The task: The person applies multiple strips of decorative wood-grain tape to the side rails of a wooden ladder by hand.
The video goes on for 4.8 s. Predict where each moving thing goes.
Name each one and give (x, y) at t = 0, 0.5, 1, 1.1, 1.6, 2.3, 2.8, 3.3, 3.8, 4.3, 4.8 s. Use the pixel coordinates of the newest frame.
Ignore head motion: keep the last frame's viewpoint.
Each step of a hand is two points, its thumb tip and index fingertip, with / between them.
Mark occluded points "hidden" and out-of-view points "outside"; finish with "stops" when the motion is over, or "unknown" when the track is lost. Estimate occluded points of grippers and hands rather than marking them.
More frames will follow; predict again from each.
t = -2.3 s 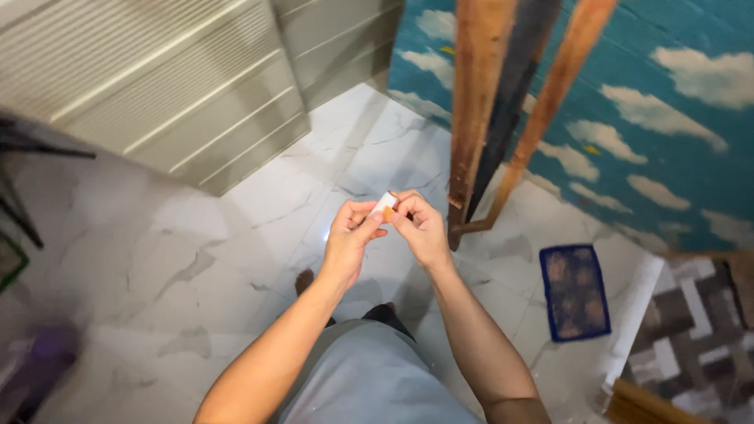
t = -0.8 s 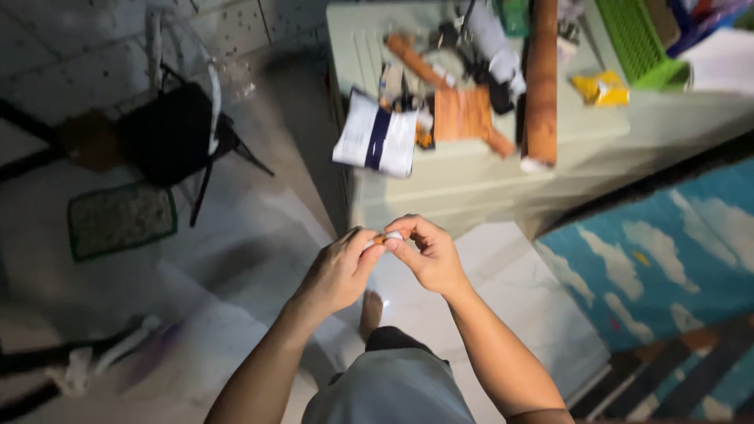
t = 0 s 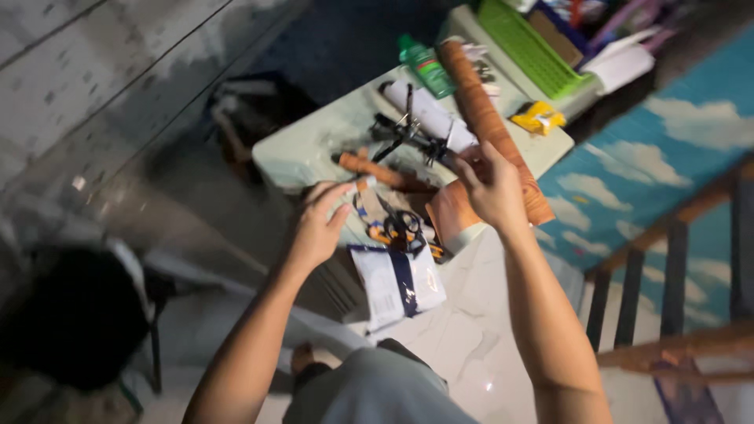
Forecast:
large roll of wood-grain tape: (489, 124) (489, 124) (494, 125) (496, 123) (627, 204) (647, 409) outside outside outside outside outside
small white roll with wood-grain band: (360, 185) (372, 184) (384, 183) (384, 183) (384, 183) hidden hidden hidden hidden hidden hidden
left hand: (349, 206)/(349, 184) (388, 178)/(391, 162) (476, 249)/(479, 220) (519, 301)/(523, 266) (572, 264)/(566, 243) (662, 376)/(659, 384) (694, 408)/(686, 406) (691, 397)/(682, 396) (680, 404)/(674, 419) outside (618, 410)/(624, 421)
right hand: (457, 162)/(463, 161) (553, 225)/(572, 217) (501, 191)/(527, 170) (503, 177)/(514, 167) (630, 301)/(593, 277) outside outside outside outside outside outside

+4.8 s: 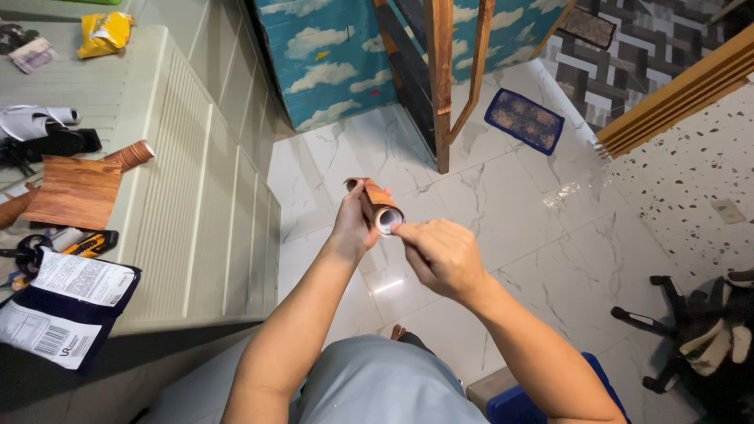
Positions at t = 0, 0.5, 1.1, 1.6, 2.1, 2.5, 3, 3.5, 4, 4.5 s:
large roll of wood-grain tape: (373, 203) (373, 199) (326, 161) (330, 155) (315, 146) (309, 154) (293, 141) (305, 154) (298, 148) (297, 153)
left hand: (359, 181)/(374, 183) (356, 181)/(369, 185) (311, 152)/(335, 153) (308, 144)/(337, 142) (296, 134)/(324, 134) (284, 136)/(319, 138) (289, 137)/(311, 140) (307, 132)/(312, 140) (309, 134)/(310, 142) (306, 143)/(305, 146)
right hand: (409, 238)/(399, 230) (426, 233)/(416, 221) (397, 259)/(401, 245) (419, 247)/(422, 243) (399, 262)/(382, 243) (409, 248)/(408, 238) (400, 257)/(385, 250) (400, 253)/(396, 242) (396, 268)/(387, 247) (386, 261)/(383, 242)

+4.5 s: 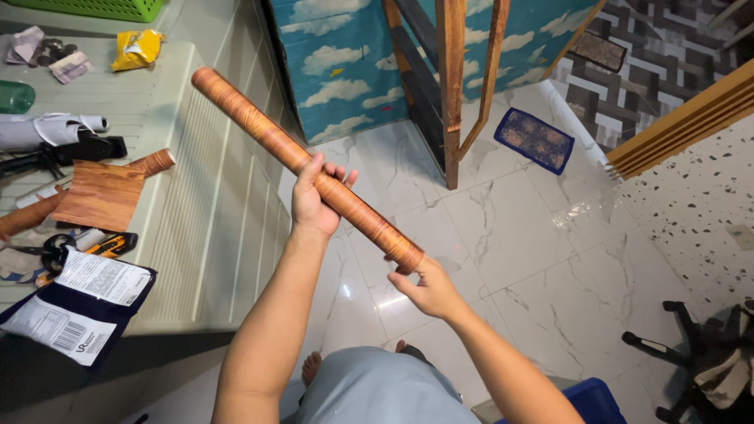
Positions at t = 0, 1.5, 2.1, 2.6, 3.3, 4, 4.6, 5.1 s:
large roll of wood-grain tape: (309, 168) (172, 179) (153, 184) (109, 196) outside outside (98, 87) (305, 51)
left hand: (318, 159)/(317, 161) (165, 208)/(202, 179) (167, 204)/(170, 196) (143, 188)/(166, 190) outside outside (127, 96)/(155, 102) (274, 49)/(324, 49)
right hand: (391, 278)/(389, 259) (245, 244)/(241, 225) (207, 233)/(211, 230) (206, 200)/(216, 224) (150, 162)/(151, 162) (89, 138)/(70, 107) outside outside

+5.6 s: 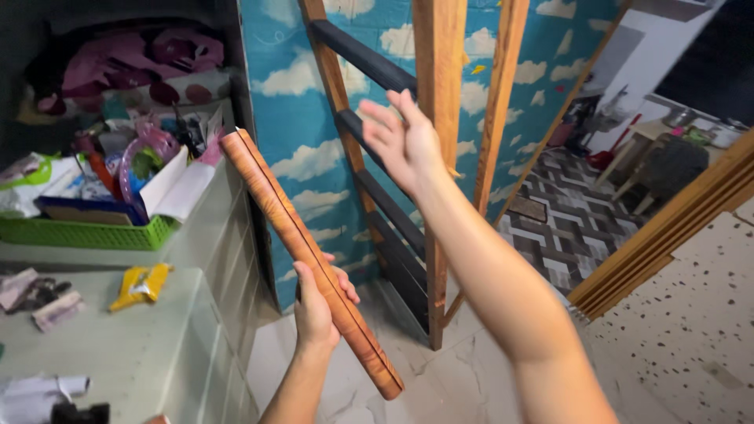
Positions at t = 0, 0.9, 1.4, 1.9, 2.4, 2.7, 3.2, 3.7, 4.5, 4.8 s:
large roll of wood-grain tape: (311, 261) (260, 241) (323, 254) (398, 268) (366, 265) (356, 262) (354, 263) (382, 261) (359, 272) (324, 273)
strip of wood-grain tape: hidden hidden (413, 251) (444, 271) (432, 277) (403, 267) (396, 264) hidden hidden (426, 289)
left hand: (293, 263)/(329, 260) (242, 237)/(278, 238) (322, 256)/(338, 258) (428, 292)/(411, 273) (403, 274)/(387, 263) (397, 272)/(381, 265) (397, 279)/(383, 271) (410, 294)/(395, 272) (393, 285)/(373, 272) (355, 269)/(337, 265)
right hand: (405, 95)/(392, 90) (339, 181)/(340, 187) (429, 271)/(425, 268) (456, 311)/(438, 291) (467, 299)/(454, 305) (510, 288)/(461, 286) (416, 279)/(413, 276) (415, 291)/(408, 283) (420, 298)/(413, 287) (433, 287)/(428, 277)

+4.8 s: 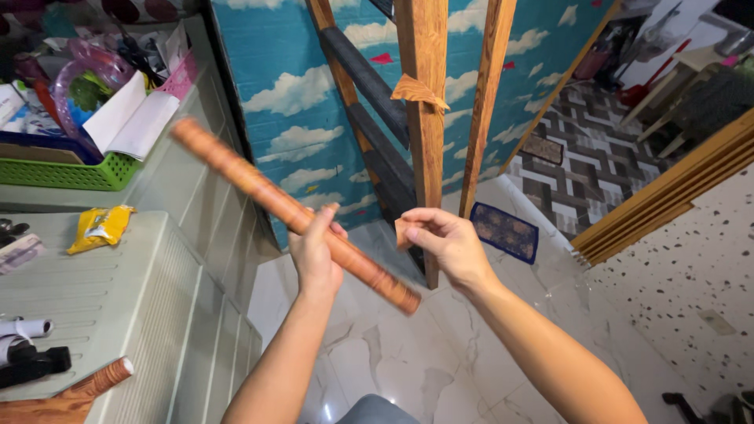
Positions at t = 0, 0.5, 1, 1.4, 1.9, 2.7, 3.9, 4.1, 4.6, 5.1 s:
large roll of wood-grain tape: (297, 216) (255, 200) (248, 198) (241, 200) (258, 195) (257, 197) (317, 199) (332, 200) (345, 211) (362, 242)
strip of wood-grain tape: (402, 233) (397, 262) (389, 270) (391, 276) (390, 317) (387, 280) hidden hidden hidden hidden
strip of wood-grain tape: hidden (314, 201) (315, 204) (312, 207) (341, 219) (318, 192) (373, 213) (372, 219) (425, 171) (422, 175)
left hand: (328, 211)/(311, 208) (305, 207)/(287, 202) (305, 210)/(288, 201) (302, 213)/(286, 203) (317, 226)/(305, 207) (311, 201)/(294, 201) (358, 229)/(349, 218) (365, 235)/(357, 217) (373, 240)/(365, 229) (366, 258)/(369, 257)
right hand: (410, 231)/(405, 221) (409, 255)/(414, 236) (399, 262)/(403, 246) (397, 264)/(406, 247) (387, 272)/(375, 266) (390, 276)/(392, 271) (392, 231)/(392, 202) (387, 222)/(381, 212) (436, 168)/(445, 157) (427, 169)/(416, 148)

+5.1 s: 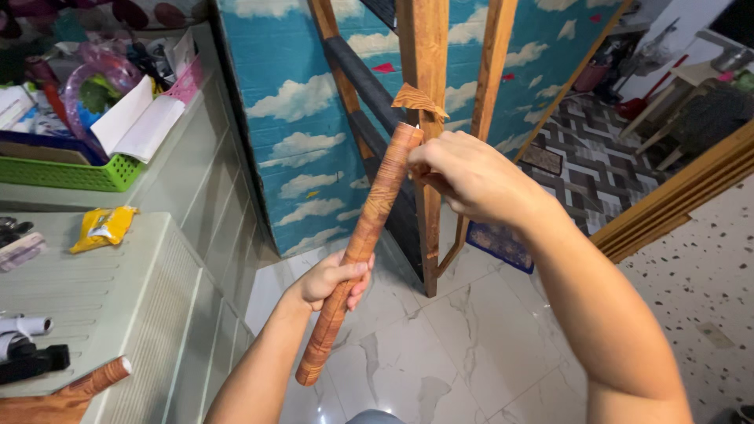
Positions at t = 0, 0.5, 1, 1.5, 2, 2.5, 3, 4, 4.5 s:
large roll of wood-grain tape: (362, 250) (366, 269) (380, 268) (386, 265) (382, 253) (383, 220) (332, 289) (182, 403) (73, 347)
strip of wood-grain tape: (421, 184) (418, 188) (414, 192) (401, 180) hidden hidden hidden hidden hidden
left hand: (366, 266)/(369, 266) (372, 287)/(375, 286) (373, 294)/(384, 291) (376, 292)/(389, 288) (396, 284)/(392, 266) (375, 266)/(354, 258) (347, 294)/(345, 281) (218, 392)/(217, 390) outside
right hand: (426, 178)/(416, 157) (432, 182)/(411, 164) (431, 188)/(409, 164) (415, 179)/(412, 163) (407, 166)/(409, 168) (385, 164)/(392, 165) (378, 147)/(327, 159) (165, 405)/(143, 376) (132, 375)/(107, 335)

